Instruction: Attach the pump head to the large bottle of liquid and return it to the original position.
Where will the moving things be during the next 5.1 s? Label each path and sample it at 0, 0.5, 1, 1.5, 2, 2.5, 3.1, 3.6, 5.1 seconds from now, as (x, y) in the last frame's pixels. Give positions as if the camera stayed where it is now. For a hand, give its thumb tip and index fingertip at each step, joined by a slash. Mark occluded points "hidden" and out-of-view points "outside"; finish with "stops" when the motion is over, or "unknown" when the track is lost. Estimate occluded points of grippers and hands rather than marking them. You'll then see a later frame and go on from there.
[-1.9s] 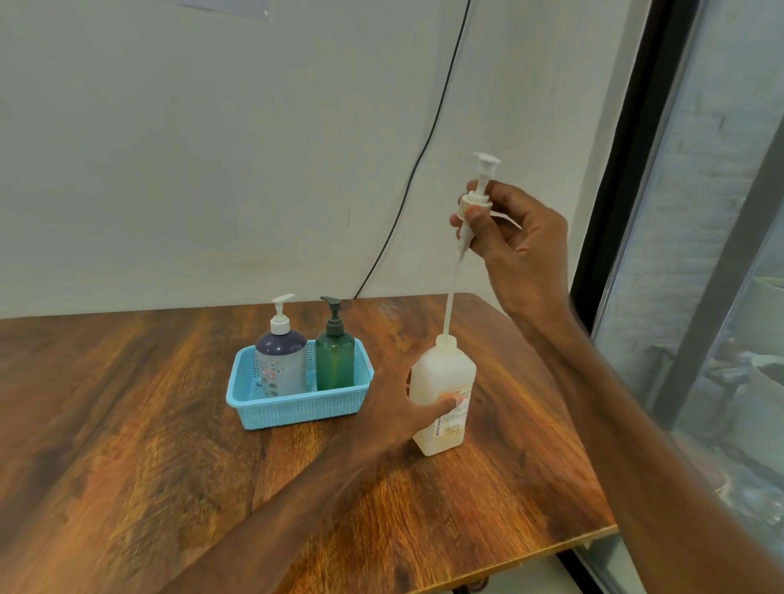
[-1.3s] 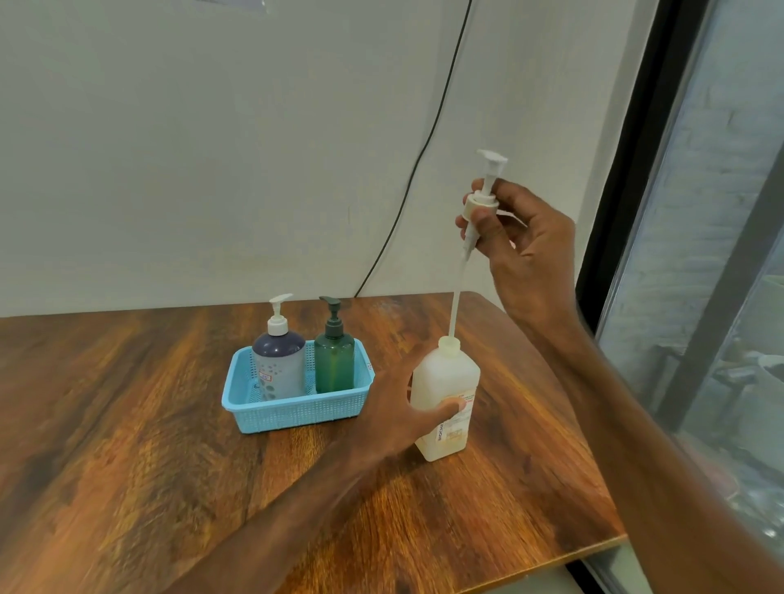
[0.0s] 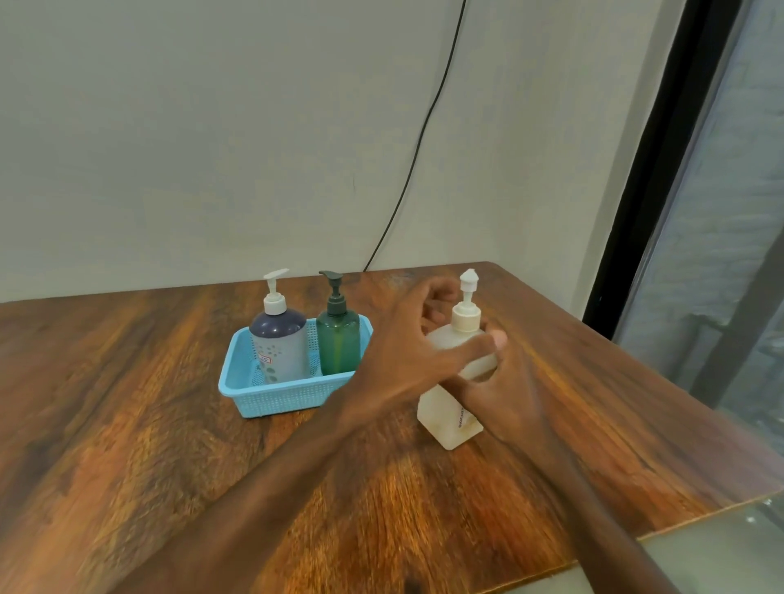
large translucent white bottle: (457, 386) (456, 383) (455, 383) (455, 384) (467, 398) stops
left hand: (497, 339)/(463, 285) (460, 334)/(479, 302) (486, 320)/(466, 299) (479, 331)/(466, 299) (477, 346)/(492, 315) (478, 345)/(481, 313) (491, 342)/(473, 306) (508, 337)/(478, 300) (489, 344)/(485, 325)
right hand: (430, 368)/(457, 331) (430, 365)/(464, 310) (434, 363)/(457, 322) (429, 366)/(459, 315) (447, 376)/(463, 327) (445, 378)/(466, 320) (446, 380)/(469, 327) (443, 379)/(468, 336) (449, 381)/(469, 329)

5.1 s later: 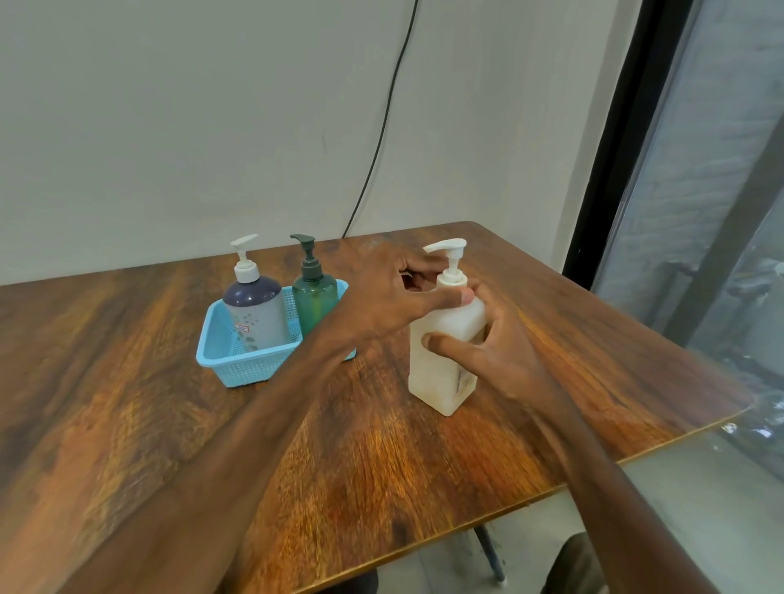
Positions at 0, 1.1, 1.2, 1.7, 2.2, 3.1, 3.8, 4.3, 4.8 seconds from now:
large translucent white bottle: (446, 352) (449, 341) (449, 341) (449, 341) (449, 341) (449, 341) (445, 350) (446, 347) (444, 336)
blue basket with two dispensers: (273, 338) (273, 338) (273, 338) (284, 333) (271, 298) (273, 287) stops
left hand: (464, 296)/(461, 278) (293, 333)/(287, 317) (267, 352)/(248, 326) (251, 368)/(236, 356) (242, 328)/(232, 317) (304, 321)/(286, 286) (428, 364)/(425, 308) (427, 369)/(429, 322) (424, 342)/(423, 313)
right hand: (427, 337)/(446, 284) (391, 335)/(420, 286) (325, 356)/(343, 308) (321, 348)/(330, 336) (308, 309)/(319, 298) (323, 302)/(323, 299) (429, 372)/(475, 320) (432, 384)/(468, 339) (430, 365)/(469, 324)

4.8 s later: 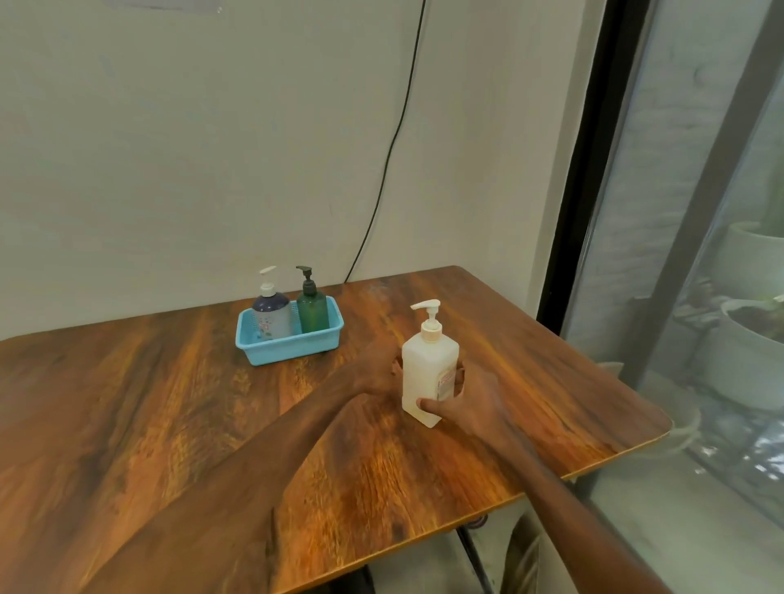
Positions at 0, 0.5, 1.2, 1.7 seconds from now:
white pump head with tube: (431, 325) (451, 253) (455, 237) (453, 237)
large translucent white bottle: (429, 377) (446, 296) (451, 268) (450, 268)
left hand: (414, 382)/(413, 358) (418, 360)/(412, 338) (428, 347)/(412, 318) (428, 347)/(412, 317)
right hand: (419, 401)/(448, 367) (436, 317)/(460, 289) (441, 283)/(462, 272) (435, 295)/(450, 276)

